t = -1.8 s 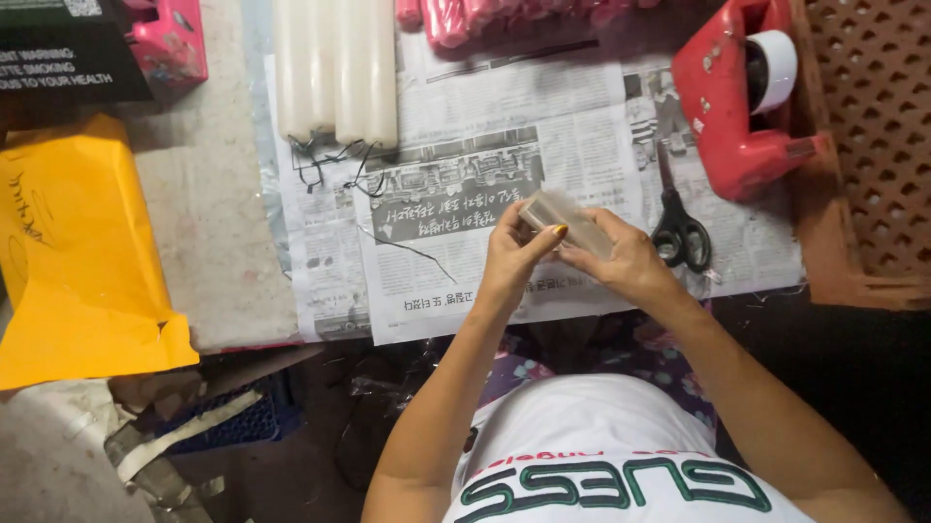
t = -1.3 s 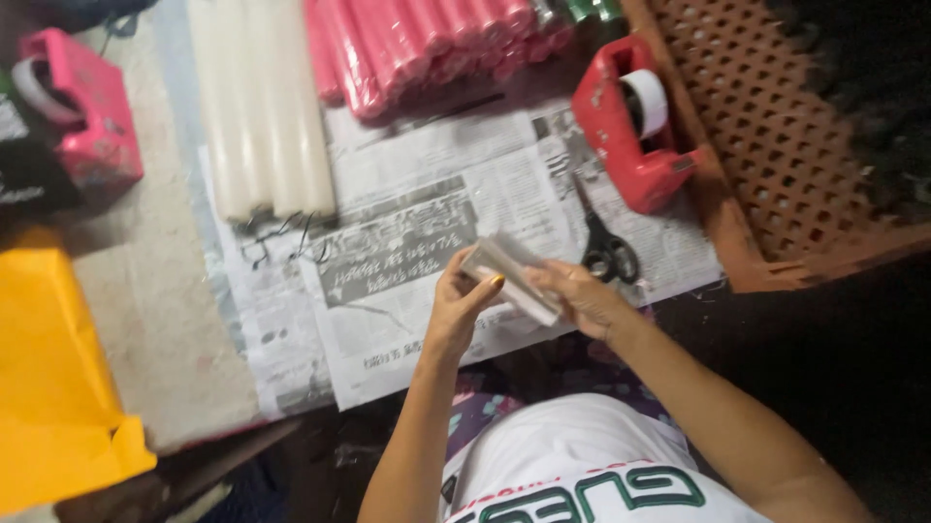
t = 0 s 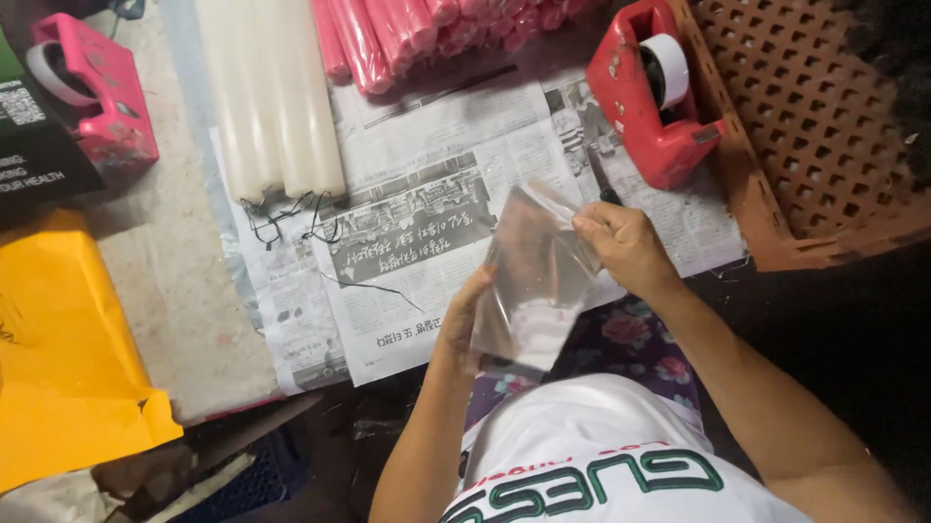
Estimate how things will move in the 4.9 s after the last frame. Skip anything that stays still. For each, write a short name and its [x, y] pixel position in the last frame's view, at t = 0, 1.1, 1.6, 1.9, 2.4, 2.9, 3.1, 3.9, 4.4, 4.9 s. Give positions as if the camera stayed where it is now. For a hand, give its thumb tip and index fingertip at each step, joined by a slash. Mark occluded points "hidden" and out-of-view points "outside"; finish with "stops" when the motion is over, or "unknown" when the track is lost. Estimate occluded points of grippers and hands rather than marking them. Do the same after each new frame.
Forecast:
stack of clear plastic sheets: [534, 279] [793, 97] [804, 148] [786, 146] [786, 146] hidden hidden hidden hidden hidden
left hand: [485, 277]/[504, 267] [516, 288]/[505, 242] [395, 348]/[388, 327] [420, 329]/[411, 308] [429, 314]/[419, 294] [315, 273]/[299, 252] [341, 241]/[332, 224] [344, 263]/[315, 243] [303, 353]/[304, 348] [324, 512]/[325, 506]
right hand: [581, 225]/[573, 228] [837, 97]/[831, 88] [821, 133]/[831, 119] [814, 134]/[847, 117] [600, 264]/[600, 218] [591, 246]/[595, 224] stops

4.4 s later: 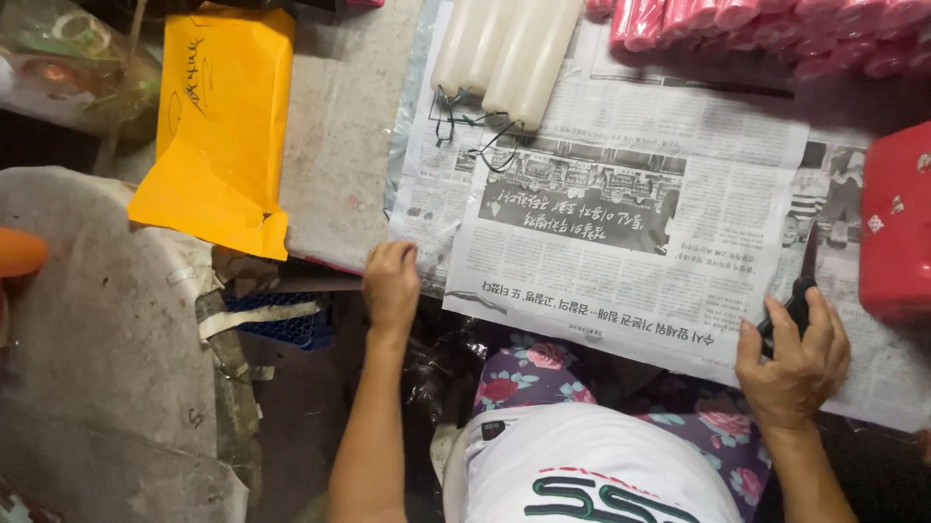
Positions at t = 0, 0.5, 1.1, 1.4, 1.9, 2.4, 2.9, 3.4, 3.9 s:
left hand: [412, 250]/[415, 247] [344, 383]/[346, 379] [385, 299]/[383, 292] [469, 207]/[459, 193] [475, 199]/[468, 196] [472, 211]/[457, 199] [493, 208]/[488, 195] [474, 217]/[463, 193] [472, 223]/[460, 194]
right hand: [754, 322]/[771, 302] [753, 322]/[770, 301] [755, 322]/[771, 301] [754, 322]/[772, 301] [754, 321]/[773, 299] [552, 252]/[543, 232] [479, 189]/[490, 174] [504, 177]/[495, 158] [538, 153]/[532, 134]

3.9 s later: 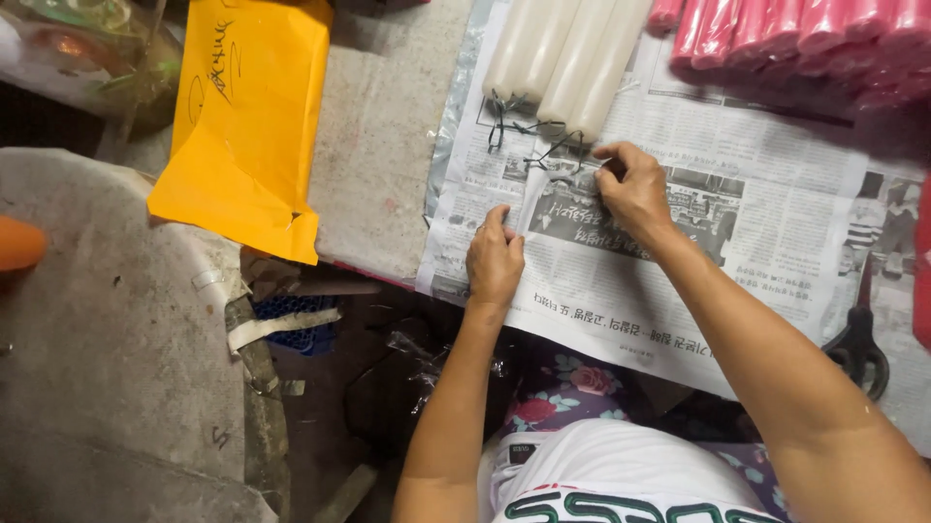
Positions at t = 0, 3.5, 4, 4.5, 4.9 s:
right hand: [598, 175]/[592, 156] outside outside outside outside

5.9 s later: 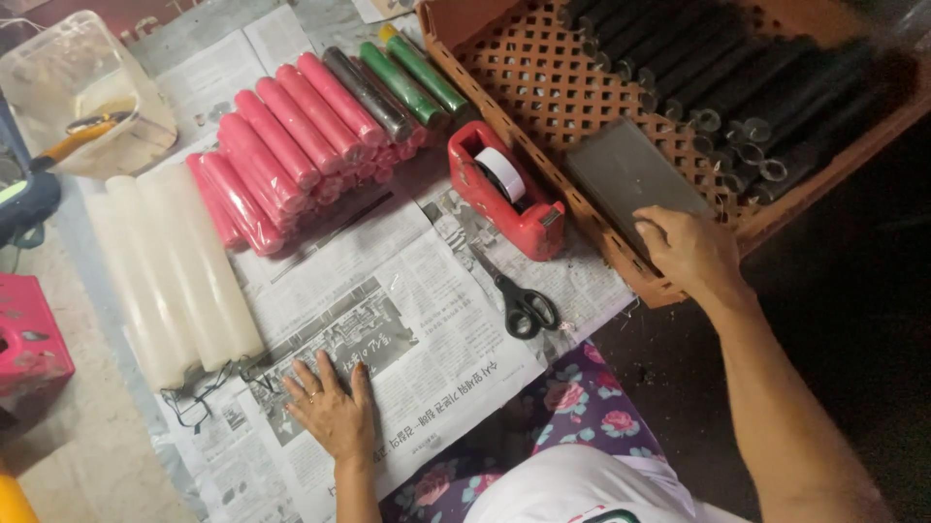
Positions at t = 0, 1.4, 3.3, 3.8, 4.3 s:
right hand: [642, 228]/[635, 219] [736, 115]/[756, 98] unknown

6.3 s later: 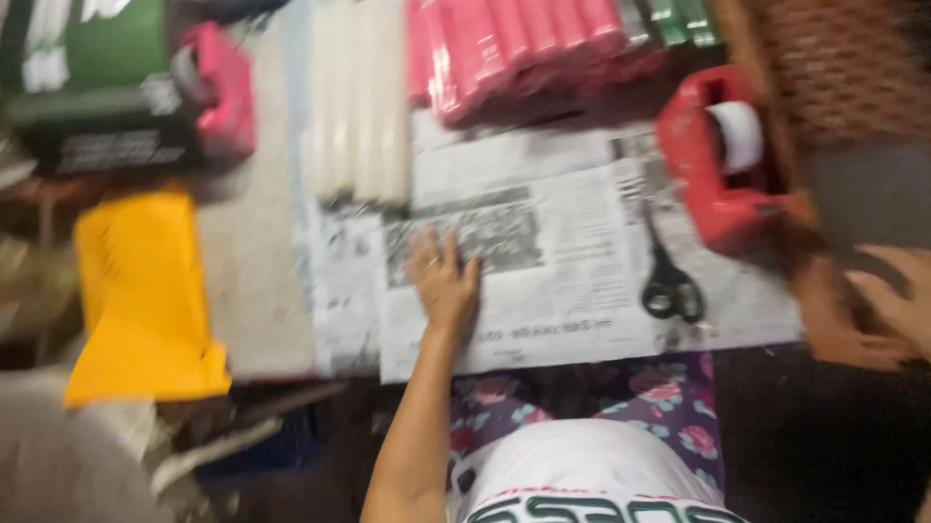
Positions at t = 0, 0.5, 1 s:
left hand: [478, 259]/[452, 230] [476, 287]/[457, 260] [472, 296]/[453, 265]

